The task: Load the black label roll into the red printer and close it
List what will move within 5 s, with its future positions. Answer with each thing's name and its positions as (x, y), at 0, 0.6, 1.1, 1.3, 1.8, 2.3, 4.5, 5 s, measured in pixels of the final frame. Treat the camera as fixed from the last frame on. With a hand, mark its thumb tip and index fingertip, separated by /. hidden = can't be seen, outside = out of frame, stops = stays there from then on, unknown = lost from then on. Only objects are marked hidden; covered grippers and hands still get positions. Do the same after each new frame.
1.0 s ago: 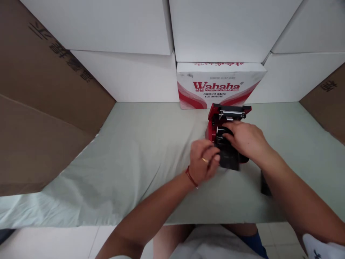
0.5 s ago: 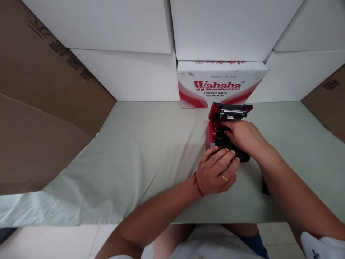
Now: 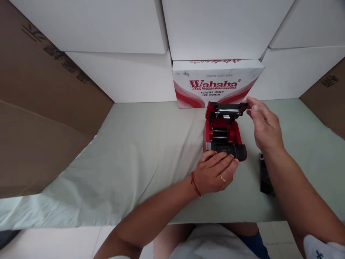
black label roll: (220, 135) hidden hidden hidden hidden (221, 136) (245, 178) (245, 178)
black label roll: (265, 171) (265, 171) (265, 171) (265, 171) (265, 171) (265, 171) (257, 146) (222, 134)
left hand: (233, 171)/(239, 164) (233, 174)/(241, 164) (206, 140)/(212, 134) (213, 143)/(207, 124) (212, 147)/(204, 117) (202, 132)/(200, 119) (195, 138)/(197, 141) (226, 162)/(232, 154)
right hand: (255, 105)/(248, 97) (242, 145)/(229, 141) (242, 143)/(229, 140) (241, 151)/(229, 148) (240, 159)/(229, 158) (230, 131)/(223, 134) (242, 149)/(237, 139) (223, 135)/(218, 129)

